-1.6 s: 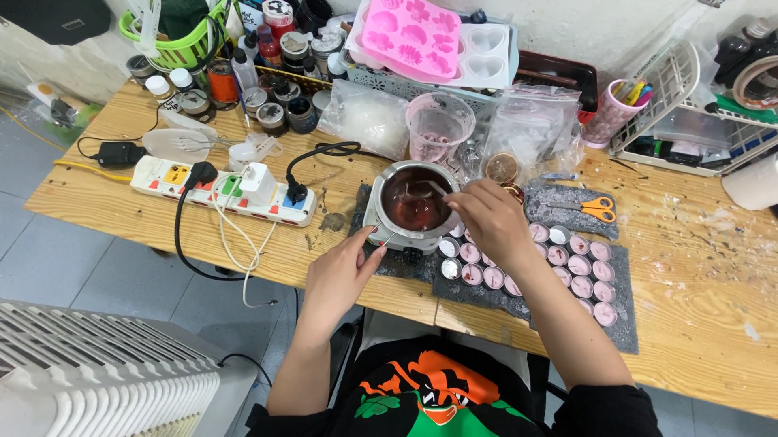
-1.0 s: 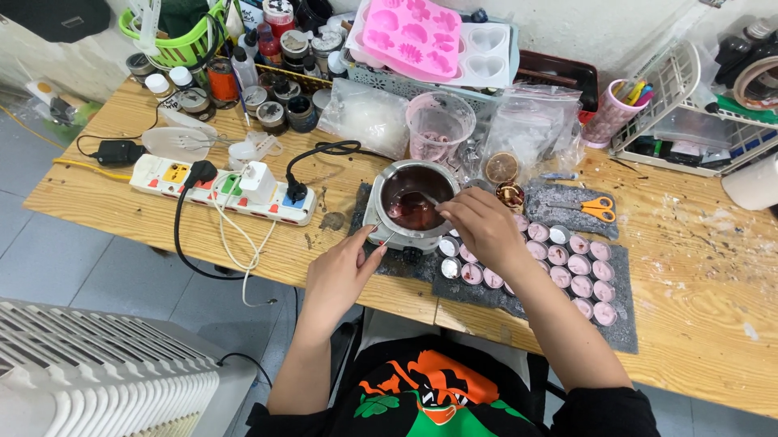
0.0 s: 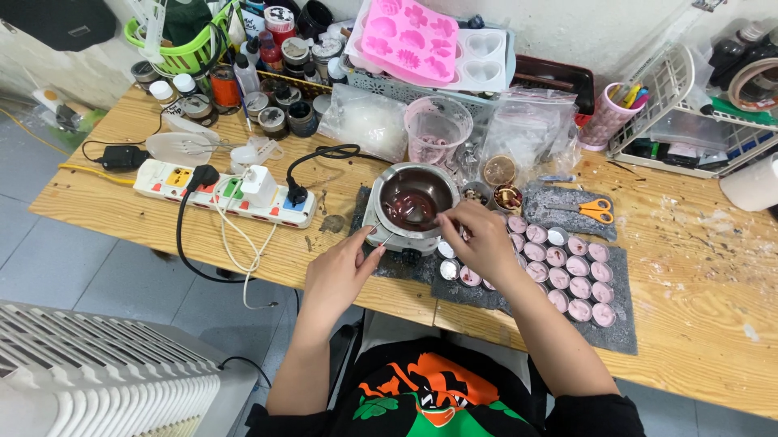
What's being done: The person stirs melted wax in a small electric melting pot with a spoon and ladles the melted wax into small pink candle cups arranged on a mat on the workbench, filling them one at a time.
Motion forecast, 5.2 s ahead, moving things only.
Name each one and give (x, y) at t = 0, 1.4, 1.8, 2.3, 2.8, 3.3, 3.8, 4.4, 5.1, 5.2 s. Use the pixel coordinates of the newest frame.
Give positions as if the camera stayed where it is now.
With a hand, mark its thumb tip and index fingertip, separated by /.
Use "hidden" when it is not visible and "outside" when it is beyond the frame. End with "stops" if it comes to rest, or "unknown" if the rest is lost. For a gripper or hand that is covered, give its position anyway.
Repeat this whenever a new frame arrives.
metal tweezers: hidden (448, 194) (404, 194) (437, 176) (563, 182) (586, 219) (585, 229) (504, 218) (474, 192) (449, 188)
pink tealight candle cup: hidden hidden hidden (481, 217) (481, 217) (481, 217) (481, 217) (481, 217) (426, 188) (420, 193)
left hand: (382, 251)/(369, 227) (361, 238)/(352, 214) (361, 241)/(353, 216) (362, 243)/(353, 217) (362, 241)/(349, 216) (362, 241)/(348, 220) stops
right hand: (442, 218)/(444, 218) (446, 203)/(451, 189) (407, 201)/(413, 190) (444, 181)/(451, 175) (563, 188)/(572, 186) (585, 222)/(595, 223) (562, 226)/(567, 218) (505, 213)/(513, 211) (468, 187)/(475, 182) (446, 187)/(452, 180)

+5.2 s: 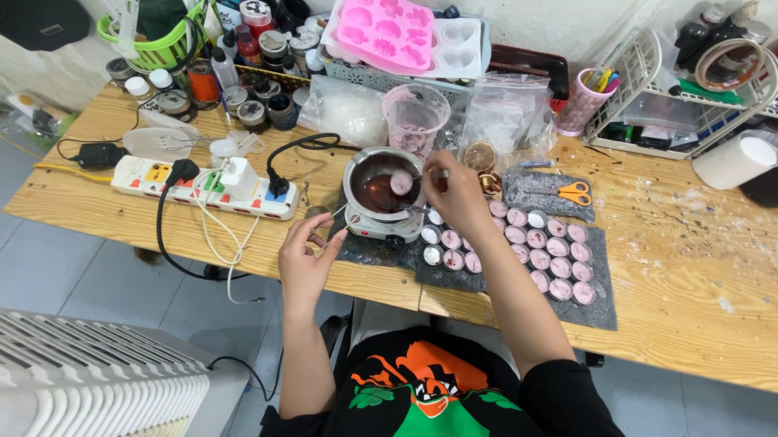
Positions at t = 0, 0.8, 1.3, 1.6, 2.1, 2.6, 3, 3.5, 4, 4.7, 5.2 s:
metal spoon: (411, 208) (411, 208) (410, 214) (396, 214) (398, 211) (390, 204) (389, 218) (386, 207) (391, 219) (403, 216) (393, 217)
metal tweezers: (428, 175) (488, 236) (489, 259) (489, 259) (489, 259) hidden hidden hidden hidden hidden hidden
pink tealight candle cup: (401, 182) (402, 191) (402, 191) (402, 191) (395, 206) (393, 206) (387, 207) (389, 199) (372, 208) (401, 193) (377, 206)
left hand: (344, 234)/(328, 213) (348, 233)/(335, 211) (351, 237)/(339, 216) (351, 243)/(339, 217) (353, 248)/(341, 222) stops
right hand: (426, 175)/(431, 167) (488, 241)/(497, 244) (411, 214)/(414, 199) (401, 218)/(402, 210) (422, 213)/(421, 202) (421, 203)/(414, 195) (418, 208)/(409, 199) (415, 203)/(409, 196) (415, 219)/(410, 209) (425, 215)/(423, 206) (416, 212)/(412, 204)

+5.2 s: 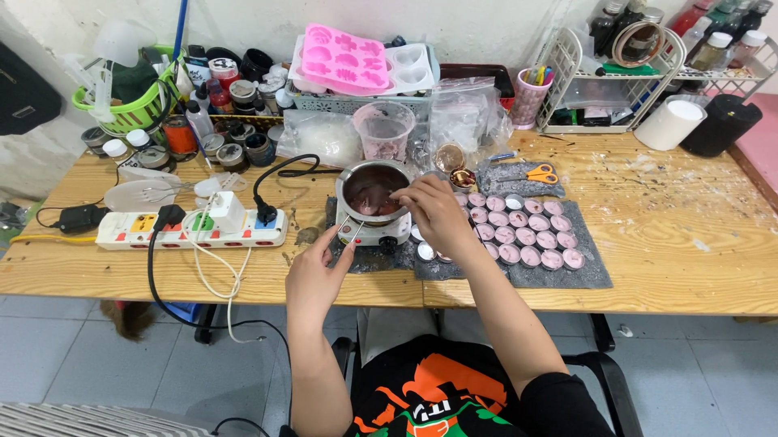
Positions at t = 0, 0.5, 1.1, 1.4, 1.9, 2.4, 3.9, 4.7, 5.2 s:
metal spoon: (387, 200) (397, 202) (387, 195) (395, 194) (387, 203) (401, 207) (404, 187) (404, 204) (404, 204)
metal tweezers: hidden hidden hidden hidden hidden hidden hidden (468, 217) (478, 194)
pink tealight candle cup: (367, 206) (379, 206) (375, 203) (384, 201) (371, 209) (371, 205) (366, 194) stops
right hand: (404, 200)/(400, 194) (412, 198)/(408, 198) (409, 202)/(404, 195) (413, 196)/(408, 194) (409, 202)/(404, 198) (415, 201)/(411, 199) (413, 178)/(412, 185) (469, 228)/(482, 228) (481, 208)/(488, 188)

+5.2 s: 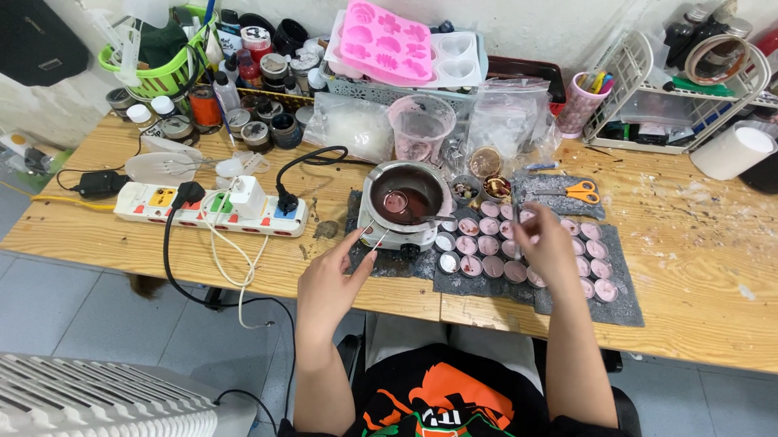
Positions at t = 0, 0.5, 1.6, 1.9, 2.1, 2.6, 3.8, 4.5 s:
metal tweezers: (515, 216) (415, 193) (432, 182) (412, 187) (417, 191) (448, 190) (478, 191) (517, 176)
pink tealight candle cup: (395, 202) (395, 202) (395, 202) (395, 202) (396, 203) (430, 202) (443, 193) (486, 184)
right hand: (513, 226)/(524, 206) (434, 195)/(431, 182) (463, 175)/(459, 173) (421, 188)/(430, 174) (419, 187)/(429, 178) (471, 197)/(474, 187) (495, 199)/(498, 193) (530, 182)/(537, 177)

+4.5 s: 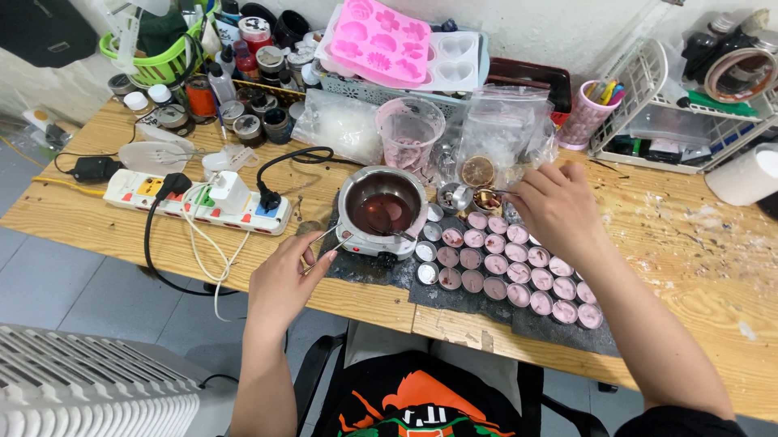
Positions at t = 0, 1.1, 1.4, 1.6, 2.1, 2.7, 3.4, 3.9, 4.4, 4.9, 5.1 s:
metal spoon: (402, 234) (402, 234) (402, 234) (402, 234) (383, 215) (396, 199) (392, 203) (382, 211) (401, 204) (399, 192) (408, 211)
metal tweezers: (494, 191) (473, 205) (493, 237) (481, 247) (485, 262) hidden hidden hidden hidden hidden hidden
pink tealight candle cup: (461, 197) (455, 221) (452, 220) (452, 220) hidden hidden hidden hidden hidden hidden hidden
right hand: (508, 198)/(516, 193) (495, 215)/(495, 211) (496, 234)/(504, 235) (478, 245)/(485, 226) (401, 203)/(399, 200) (431, 176)/(419, 180) (411, 212)/(404, 202) (415, 216)/(408, 213) (424, 205)/(420, 199) (419, 203)/(415, 198) (427, 193)/(419, 198)

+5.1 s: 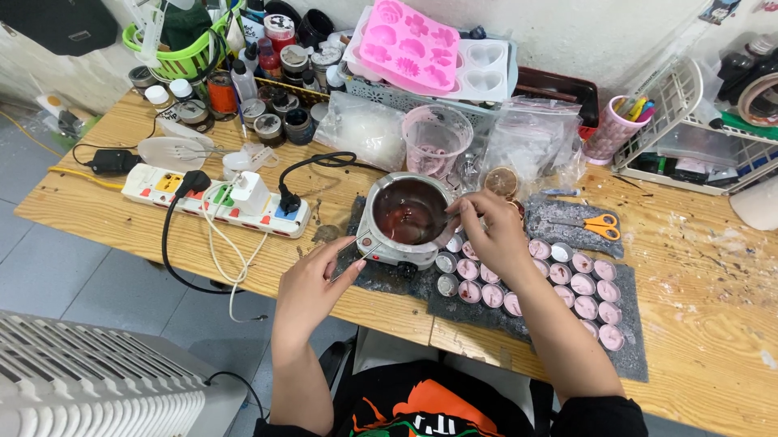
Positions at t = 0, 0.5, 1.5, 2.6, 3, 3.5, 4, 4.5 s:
metal spoon: (442, 222) (435, 199) (438, 199) (433, 209) (429, 214) (440, 197) (436, 213) (424, 209)
right hand: (462, 204)/(453, 209) (473, 201)/(463, 197) (461, 209)/(457, 203) (451, 216)/(445, 209) (450, 218)/(443, 213) (464, 209)/(458, 206) (454, 219)/(452, 212) (445, 223)/(440, 215)

